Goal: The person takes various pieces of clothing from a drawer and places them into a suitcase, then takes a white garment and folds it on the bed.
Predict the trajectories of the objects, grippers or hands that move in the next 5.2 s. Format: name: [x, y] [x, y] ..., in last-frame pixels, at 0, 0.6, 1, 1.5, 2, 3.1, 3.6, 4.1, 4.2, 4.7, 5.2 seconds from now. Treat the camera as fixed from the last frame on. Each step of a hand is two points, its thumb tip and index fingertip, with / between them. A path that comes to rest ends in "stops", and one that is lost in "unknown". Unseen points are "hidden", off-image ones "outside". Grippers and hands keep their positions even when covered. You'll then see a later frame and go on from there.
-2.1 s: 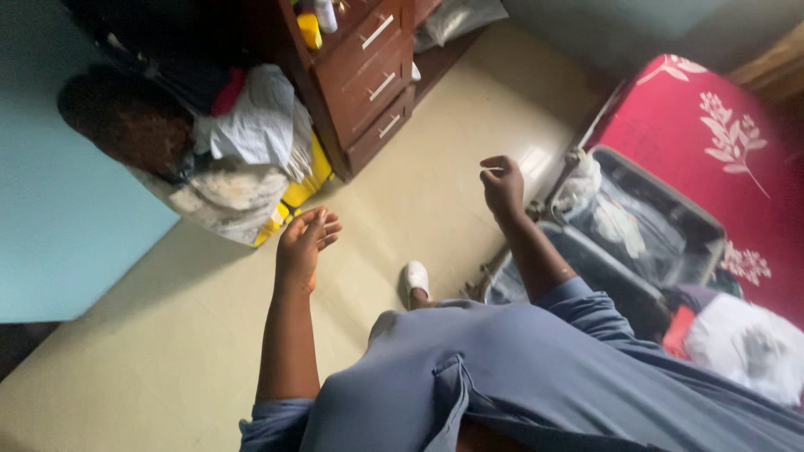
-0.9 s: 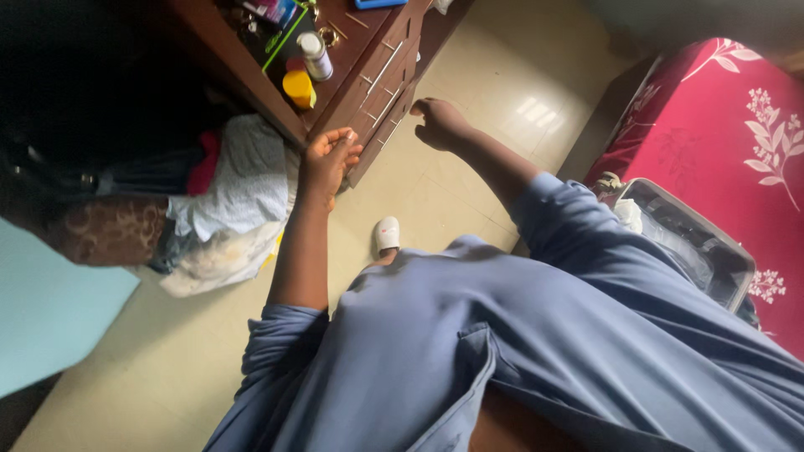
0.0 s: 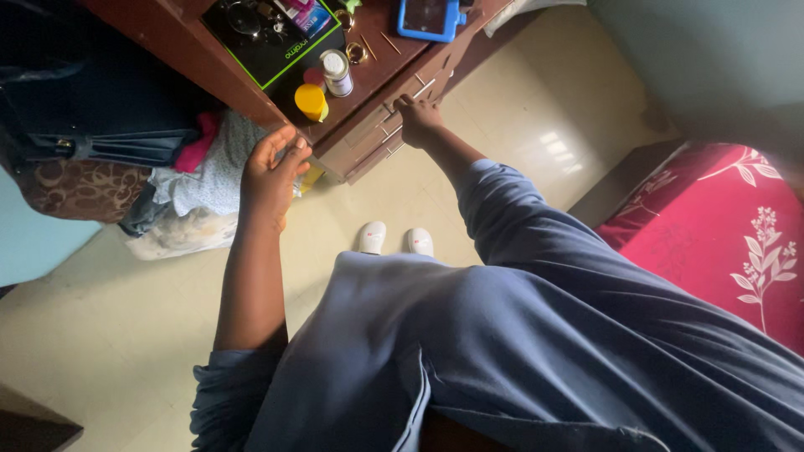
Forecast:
brown wooden drawer: [392, 107] [420, 114] [415, 115] [415, 115] [415, 115] [415, 115] [414, 114] [413, 120] [413, 119] [421, 126] [429, 133]
left hand: [302, 142]/[294, 128] [354, 146]/[346, 131] [352, 137]/[344, 121] [318, 147]/[308, 133] [315, 150]/[305, 137] [312, 151]/[303, 138] [327, 145]/[318, 132] [355, 159]/[346, 146] [352, 163]/[342, 149] [356, 168]/[347, 156] [374, 163]/[363, 150]
right hand: [414, 127]/[394, 106] [436, 152]/[421, 139] [447, 73]/[441, 58] [446, 62]/[437, 42] [438, 49]/[428, 33] [435, 31]/[446, 14] [430, 107]/[422, 102] [409, 114]/[412, 114] [410, 118]/[414, 119] [418, 128]/[420, 129] [434, 152]/[432, 146]

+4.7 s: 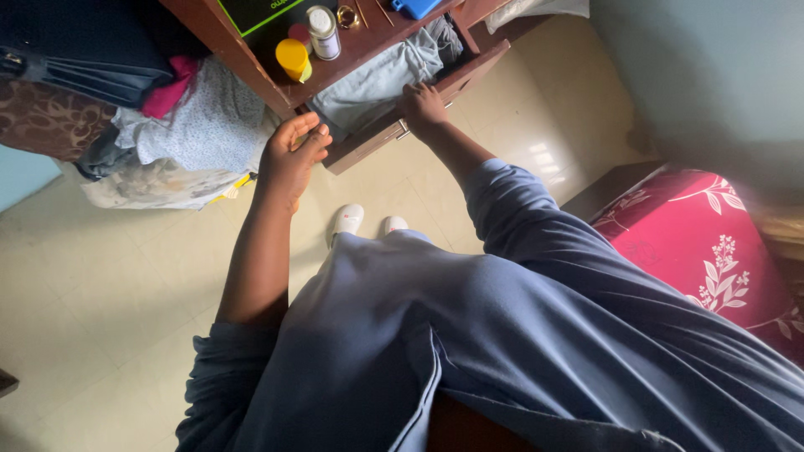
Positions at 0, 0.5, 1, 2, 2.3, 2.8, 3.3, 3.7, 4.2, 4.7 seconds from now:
brown wooden drawer: [402, 103] [408, 111] [415, 123] [422, 128] stops
pale grey-blue garment: [374, 85] [374, 85] [374, 85] [374, 85] [416, 140] [401, 145] [423, 119] [470, 135] [555, 253] [591, 356]
left hand: [324, 130]/[318, 118] [343, 127]/[336, 114] [356, 132]/[349, 117] [381, 140]/[377, 126] [365, 144]/[361, 130] [335, 137]/[333, 124] [354, 120]/[357, 112] [398, 142]/[402, 136] [476, 198]/[480, 195] [542, 277]/[537, 262]
right hand: [400, 108]/[402, 110] [414, 135]/[413, 129] [425, 156]/[423, 151] [456, 145]/[450, 127] [452, 135]/[472, 115] [436, 129]/[447, 121] [450, 127]/[455, 111] [492, 163]/[500, 137] [566, 279]/[580, 259] [606, 377]/[604, 370]

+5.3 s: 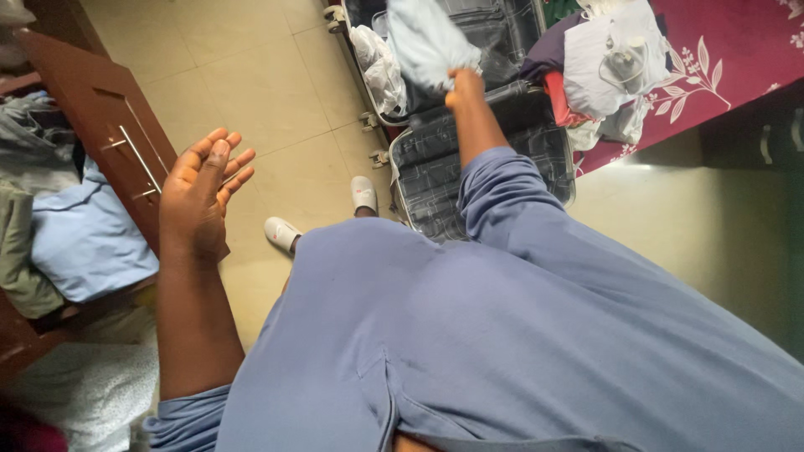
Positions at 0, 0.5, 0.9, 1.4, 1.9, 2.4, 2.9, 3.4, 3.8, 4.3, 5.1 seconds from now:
pale grey-blue garment: [427, 44] [419, 77] stops
olive green folded garment: [19, 251] [19, 251] [19, 251] [19, 251] [19, 251] [19, 251] [22, 220] outside [17, 181] [205, 107] [463, 43]
left hand: [218, 146]/[223, 132] [235, 133]/[238, 120] [196, 159]/[205, 140] [94, 219]/[105, 204] [28, 250]/[43, 234] outside/[32, 201] [7, 242]/[14, 229] outside [14, 231]/outside [168, 166]/[183, 156] [230, 126]/[246, 114]
right hand: [449, 62]/[451, 57] [444, 113]/[441, 110] [442, 96]/[443, 94] [266, 95]/[260, 93] [51, 179]/[50, 179] [38, 205]/[37, 203] [24, 210]/[28, 209] [16, 215]/[44, 224] [40, 181]/[49, 185] [211, 110]/[212, 88] [475, 29]/[472, 27]

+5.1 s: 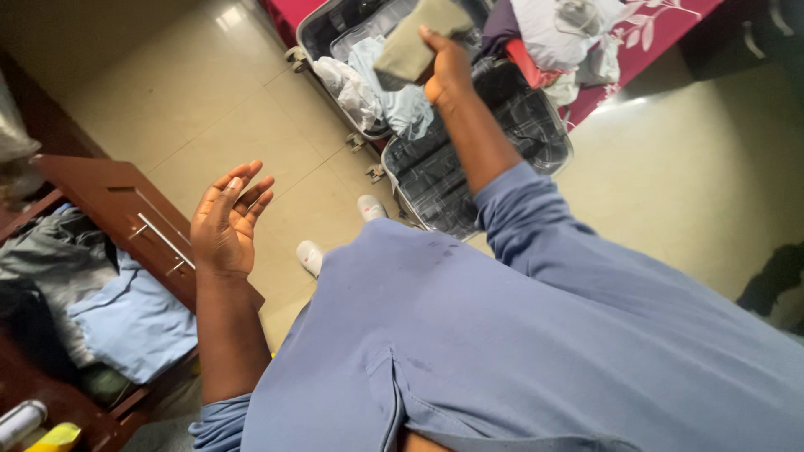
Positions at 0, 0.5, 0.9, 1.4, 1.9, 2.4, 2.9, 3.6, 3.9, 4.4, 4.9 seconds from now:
olive green folded garment: [418, 44] [419, 44] [423, 59] stops
light blue folded shirt: [136, 320] [136, 320] [136, 320] [136, 320] [136, 320] [136, 320] [153, 304] [117, 321] [28, 313] [150, 206] [298, 111]
left hand: [233, 183]/[244, 168] [225, 186]/[235, 171] [233, 171]/[243, 159] [203, 197]/[213, 182] [140, 291]/[143, 275] [138, 356]/[127, 354] [148, 337]/[118, 356] [100, 350]/[104, 341] outside [104, 265]/[111, 257] [180, 212]/[191, 202]
right hand: [425, 27]/[421, 27] [437, 48]/[453, 41] [442, 85]/[445, 83] [421, 101]/[425, 107] [222, 184]/[220, 182] [138, 285]/[140, 281] [129, 278]/[132, 274] [130, 270]/[132, 265] [131, 265]/[143, 259] [173, 200]/[170, 206] [305, 120]/[299, 113]

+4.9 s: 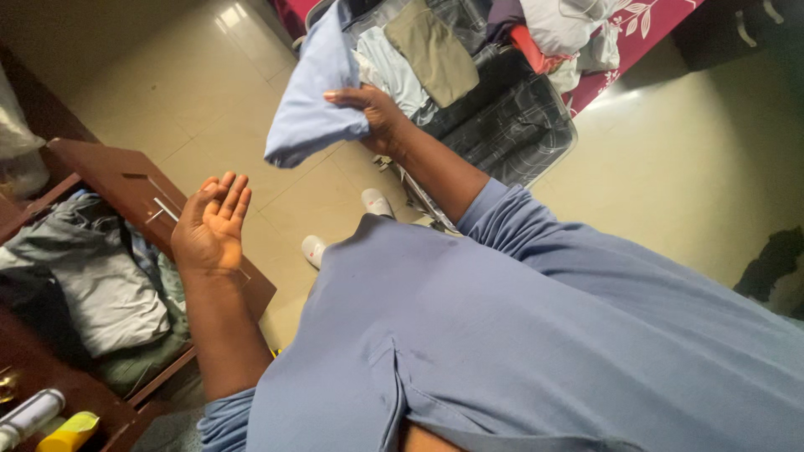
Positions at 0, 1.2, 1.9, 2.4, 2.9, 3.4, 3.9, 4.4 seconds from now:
light blue folded shirt: [317, 94] [413, 43] stops
left hand: [208, 190]/[216, 182] [226, 182]/[231, 175] [199, 204]/[204, 195] [164, 284]/[173, 270] [112, 339]/[124, 321] [40, 334]/[91, 311] [49, 325]/[72, 311] [85, 325]/[100, 314]
right hand: [329, 97]/[322, 93] [442, 79]/[444, 75] [396, 75]/[393, 78] [253, 155]/[249, 151] [174, 243]/[170, 240] [165, 230]/[163, 227] [198, 215]/[198, 212] [179, 227]/[178, 225]

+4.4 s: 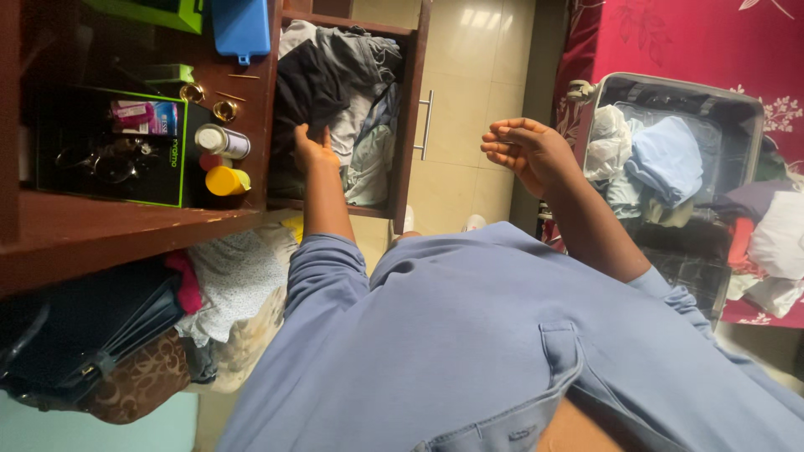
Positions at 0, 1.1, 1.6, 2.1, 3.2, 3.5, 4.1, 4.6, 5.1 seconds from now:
black folded garment: [309, 88] [324, 102] [404, 81] [568, 118] [719, 138] [672, 166] stops
left hand: [301, 122]/[305, 124] [302, 111]/[316, 109] [395, 100]/[396, 83] [538, 162]/[555, 114] [625, 125]/[615, 119] [608, 121]/[600, 117] [581, 114]/[576, 110] [439, 131]/[445, 125] [323, 156]/[326, 154]
right hand: [504, 130]/[498, 127] [538, 132]/[529, 129] [535, 119]/[520, 121] [615, 129]/[595, 125] [761, 148]/[742, 142] [689, 186]/[688, 193] [652, 195]/[632, 205] [597, 118]/[583, 120] [508, 111]/[495, 114]

